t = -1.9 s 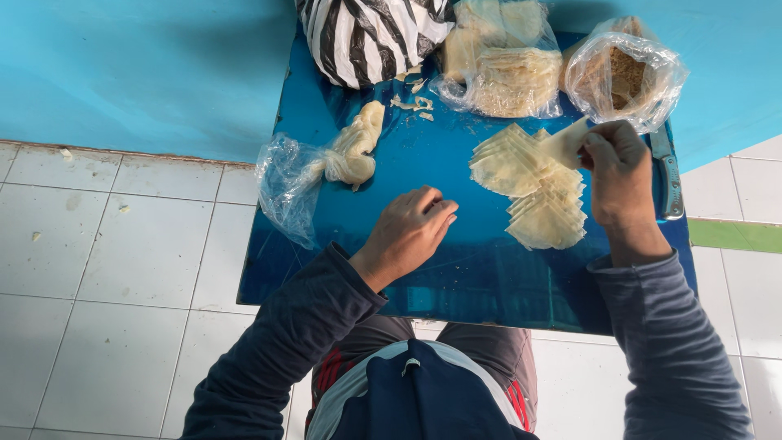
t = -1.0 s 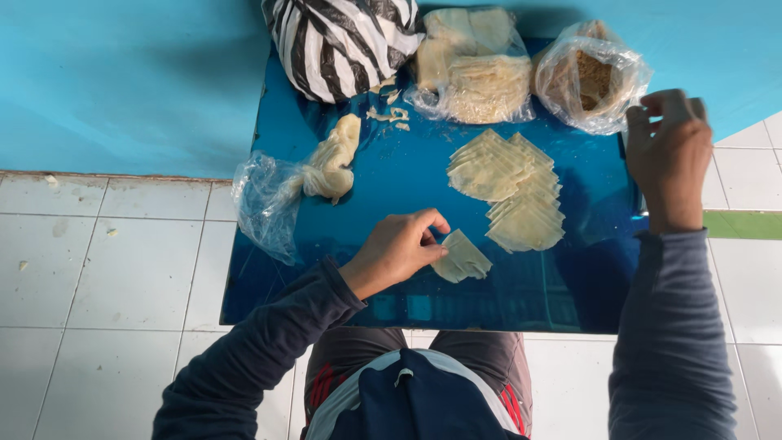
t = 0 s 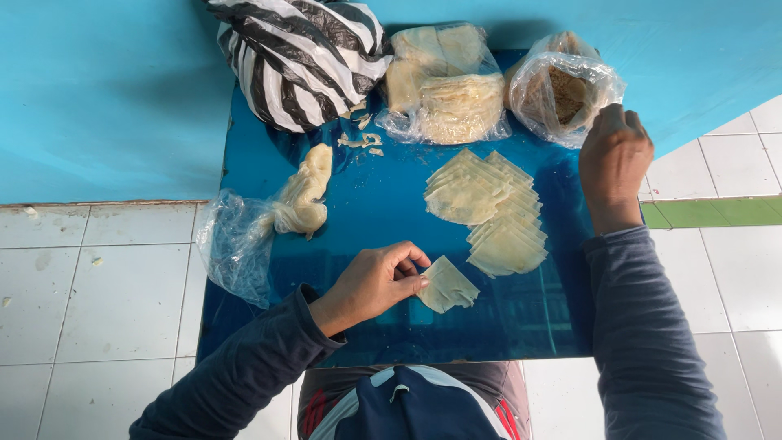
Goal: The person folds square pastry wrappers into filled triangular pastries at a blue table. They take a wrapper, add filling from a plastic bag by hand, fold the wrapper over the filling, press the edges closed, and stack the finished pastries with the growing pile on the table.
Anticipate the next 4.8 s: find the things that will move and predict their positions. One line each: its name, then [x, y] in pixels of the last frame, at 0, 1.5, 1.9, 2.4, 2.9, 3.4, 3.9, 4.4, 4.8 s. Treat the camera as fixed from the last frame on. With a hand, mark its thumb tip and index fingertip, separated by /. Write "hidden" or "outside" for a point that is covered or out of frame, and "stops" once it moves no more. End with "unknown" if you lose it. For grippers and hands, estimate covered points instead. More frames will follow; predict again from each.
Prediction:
small metal spoon: [607, 104] [479, 287] [481, 292] [502, 276] [611, 116] hidden hidden hidden hidden
left hand: [427, 284]/[425, 268] [427, 283]/[421, 266] [429, 281]/[424, 265] [431, 274]/[426, 261] [426, 273]/[427, 264] [435, 286]/[433, 272] [447, 289]/[441, 275] [449, 292]/[447, 280] [442, 315]/[438, 295]
right hand: [600, 116]/[599, 117] [508, 298]/[503, 285] [507, 310]/[496, 290] [553, 294]/[543, 286] [609, 153]/[617, 130] [490, 303]/[470, 285] [472, 298]/[458, 279] [464, 302]/[454, 283] [466, 324]/[454, 293]

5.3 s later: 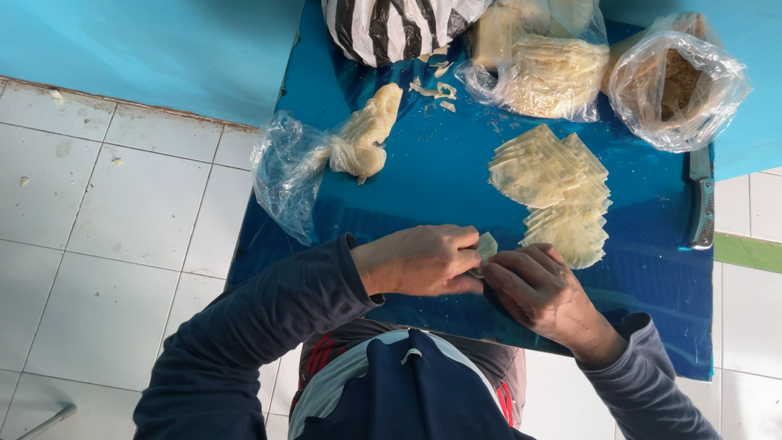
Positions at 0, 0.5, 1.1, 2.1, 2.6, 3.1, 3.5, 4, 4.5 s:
thin pale pastry wrapper: [485, 254] [485, 254] [487, 248] [484, 239] [485, 237] [483, 228] [479, 246] [484, 221] [479, 214]
left hand: [472, 293]/[469, 265] [477, 264]/[473, 255] [478, 264]/[478, 248] [478, 246]/[471, 239] [481, 248]/[476, 239] [470, 227]/[471, 222] [471, 198]/[472, 189] stops
right hand: [487, 288]/[486, 267] [495, 264]/[494, 250] [480, 275]/[485, 258] [486, 258]/[487, 241] [488, 255]/[490, 238] [484, 250]/[492, 216] [479, 284]/[491, 242] [501, 246]/[502, 206] [493, 221]/[493, 214]

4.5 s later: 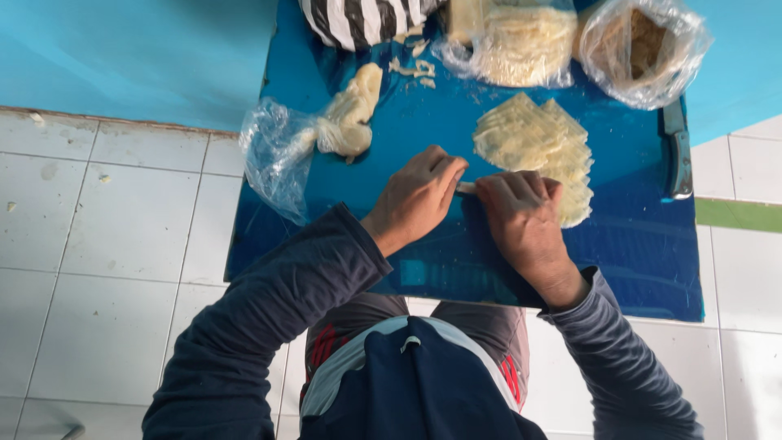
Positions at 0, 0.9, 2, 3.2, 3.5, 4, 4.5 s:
thin pale pastry wrapper: hidden [550, 200] [548, 199] [633, 184] [475, 224] [478, 237] [476, 238]
left hand: [461, 176]/[463, 166] [455, 169]/[458, 163] [456, 166]/[456, 155] [454, 164]/[455, 152] [452, 183]/[447, 182] [449, 238]/[437, 221] [450, 236]/[442, 232]
right hand: [482, 195]/[482, 187] [468, 301]/[466, 288] [544, 233]/[536, 213] [659, 172]/[652, 175] [479, 260]/[472, 232] [537, 242]/[541, 239] [651, 93]/[666, 89]

